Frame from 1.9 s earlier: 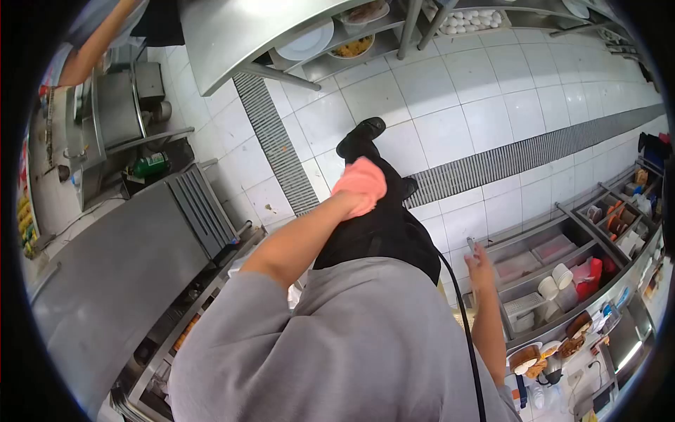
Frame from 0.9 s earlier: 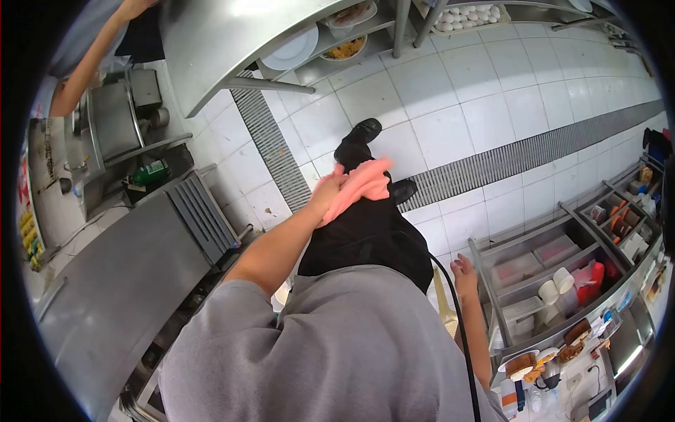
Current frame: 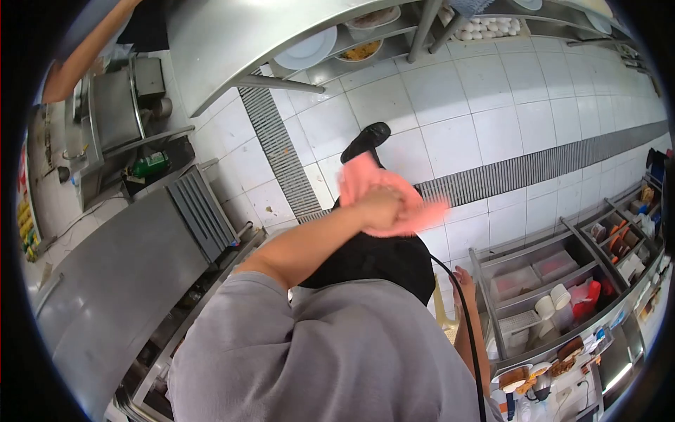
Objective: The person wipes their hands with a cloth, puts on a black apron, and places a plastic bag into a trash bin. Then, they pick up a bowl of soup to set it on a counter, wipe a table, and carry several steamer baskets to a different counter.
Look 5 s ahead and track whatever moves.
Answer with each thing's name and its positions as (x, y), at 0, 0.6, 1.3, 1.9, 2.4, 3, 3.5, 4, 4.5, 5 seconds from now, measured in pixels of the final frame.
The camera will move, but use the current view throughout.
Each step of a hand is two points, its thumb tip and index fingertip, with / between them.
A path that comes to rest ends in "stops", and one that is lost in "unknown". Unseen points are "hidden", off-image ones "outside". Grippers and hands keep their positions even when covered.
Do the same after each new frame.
pink cloth: (392, 198) (357, 185) (380, 175) (386, 201) (365, 182) (366, 177) (378, 183) (377, 192) (392, 161) (379, 163)
left hand: (399, 214)/(398, 205) (362, 186)/(351, 175) (381, 185)/(377, 166) (379, 198)/(378, 177) (361, 180)/(361, 187) (364, 189)/(364, 186) (370, 196)/(369, 195) (360, 194)/(361, 194) (387, 164)/(380, 156) (389, 166)/(376, 149)
right hand: (451, 273)/(457, 264) (432, 282)/(436, 274) (426, 273)/(431, 266) (396, 263)/(423, 246) (399, 260)/(424, 242) unknown

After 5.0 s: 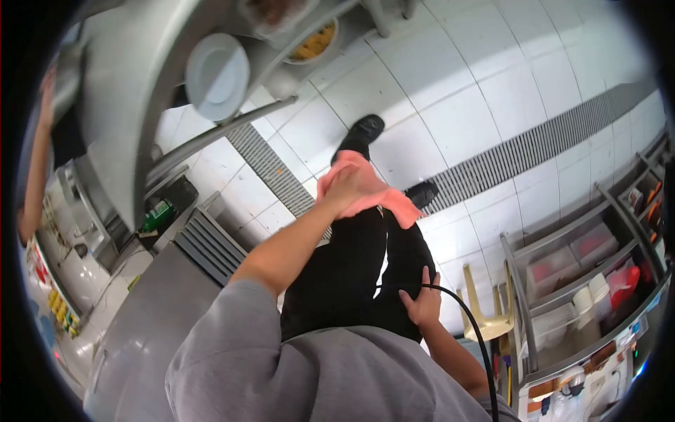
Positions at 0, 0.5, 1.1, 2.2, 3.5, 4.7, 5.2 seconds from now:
pink cloth: (365, 189) (325, 250) (285, 312) (97, 299) (38, 192) hidden hidden
left hand: (377, 193)/(360, 170) (299, 293)/(315, 290) (289, 326)/(300, 321) (108, 316)/(105, 303) (38, 194)/(37, 193) unknown
right hand: (402, 290)/(429, 264) (447, 310)/(469, 286) (471, 281)/(488, 261) (92, 301)/(88, 281) (75, 139)/(80, 129) (78, 68)/(83, 60) unknown

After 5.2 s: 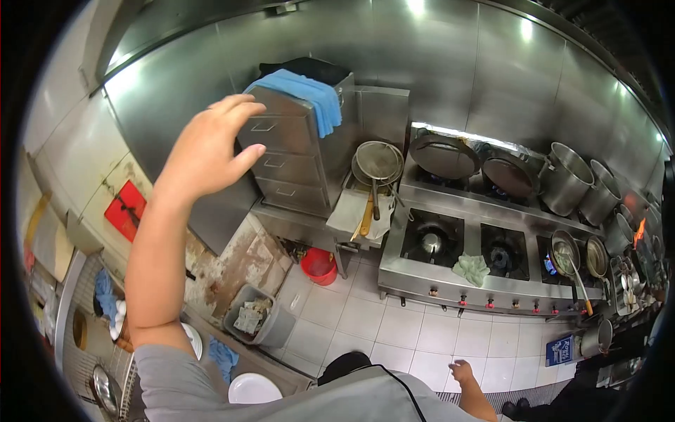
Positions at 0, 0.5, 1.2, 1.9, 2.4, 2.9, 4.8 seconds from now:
black apron: (308, 70) (307, 70) (323, 28) (488, 369) outside outside hidden
left hand: (253, 143)/(258, 105) (332, 83)/(331, 70) (329, 11)/(327, 4) (557, 352)/(561, 348) outside unknown
right hand: (449, 365)/(454, 360) (442, 357)/(446, 356) (438, 360)/(438, 365) (453, 407)/(539, 406) unknown

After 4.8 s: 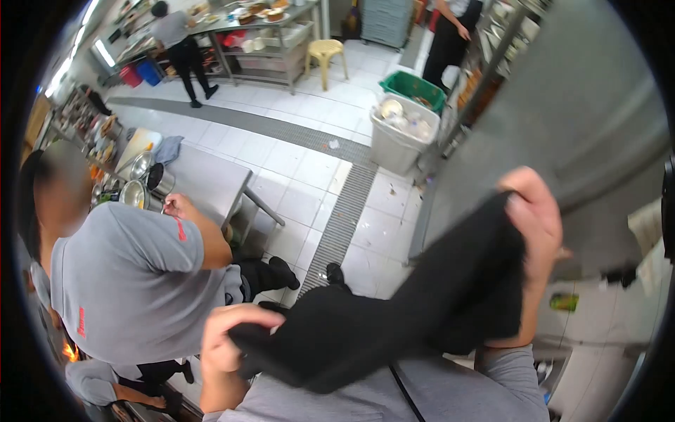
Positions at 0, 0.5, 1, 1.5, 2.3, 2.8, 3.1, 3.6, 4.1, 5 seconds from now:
black apron: (395, 311) (356, 130) (313, 105) (271, 71) (237, 28) (230, 31) (216, 35) (196, 29) (210, 26) (221, 45)
left hand: (253, 334)/(272, 320) (285, 182)/(291, 174) (245, 125)/(250, 123) (207, 99)/(211, 99) (229, 34)/(226, 37) (222, 36)/(219, 37) (213, 32)/(213, 36) (197, 40)/(181, 44) (209, 28)/(211, 31) (221, 47)/(225, 52)
right hand: (515, 188)/(505, 193) (400, 105)/(400, 100) (382, 79)/(384, 78) (311, 39)/(314, 41) (240, 19)/(240, 22) (238, 19)/(237, 21) (223, 32)/(222, 29) (205, 26)/(204, 23) (212, 21)/(211, 18) (220, 38)/(222, 36)

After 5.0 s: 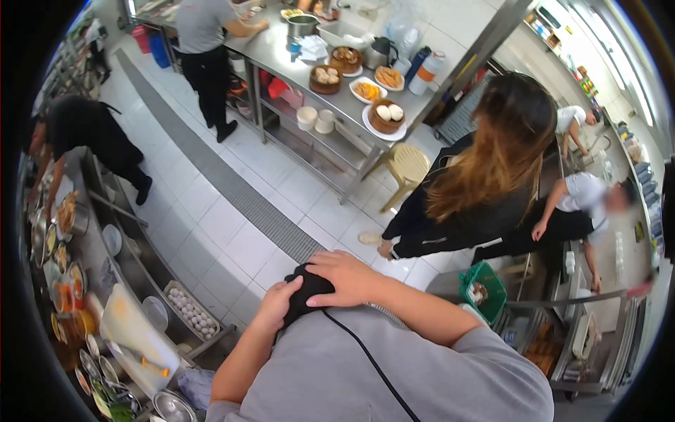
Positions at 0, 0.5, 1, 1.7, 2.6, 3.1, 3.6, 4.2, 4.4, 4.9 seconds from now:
black apron: (306, 293) (376, 353) (398, 327) (398, 228) (428, 111) (436, 103) (431, 87) (443, 82) (467, 112) (488, 167)
clear plastic bag: (402, 21) (402, 21) (402, 21) (402, 21) (402, 21) (402, 21) (402, 20) (426, 82) (426, 113) (460, 126)
left hand: (298, 275)/(305, 284) (382, 341)/(374, 341) (381, 338)/(351, 317) (380, 232)/(368, 228) (409, 77)/(411, 65) (404, 2)/outside outside (414, 65)/(424, 61) (410, 41)/(413, 37) (453, 76)/(461, 81)
right hand: (314, 299)/(310, 264) (395, 350)/(386, 323) (416, 328)/(412, 303) (412, 217)/(405, 209) (435, 111)/(431, 103) (443, 99)/(445, 102) (442, 81)/(443, 89) (453, 79)/(448, 81) (477, 112)/(474, 107) (504, 168)/(496, 164)

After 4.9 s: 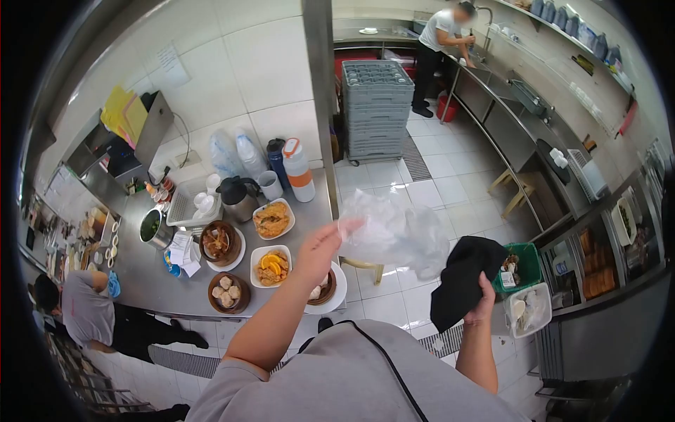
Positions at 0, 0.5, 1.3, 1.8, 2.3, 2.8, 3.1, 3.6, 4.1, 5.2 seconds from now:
black apron: (464, 281) (457, 295) (430, 301) (416, 259) (433, 285) (376, 311) (358, 346) (379, 334) (393, 332) (375, 337)
clear plastic bag: (392, 232) (429, 265) (381, 265) (422, 274) (436, 306) (398, 317) (387, 334) (403, 314) (399, 309) (394, 319)
left hand: (343, 233)/(355, 219) (417, 268)/(432, 260) (420, 293)/(456, 254) (451, 338)/(485, 320) (414, 316)/(401, 259) (372, 302)/(381, 269) (369, 304)/(378, 301) (379, 285)/(374, 276) (353, 299)/(334, 306) (356, 321)/(365, 305)
right hand: (483, 270)/(469, 261) (476, 291)/(465, 266) (414, 304)/(431, 282) (410, 267)/(426, 249) (428, 294)/(440, 269) (405, 330)/(394, 317) (397, 358)/(371, 340) (417, 312)/(402, 304) (441, 291)/(419, 256) (438, 300)/(412, 298)

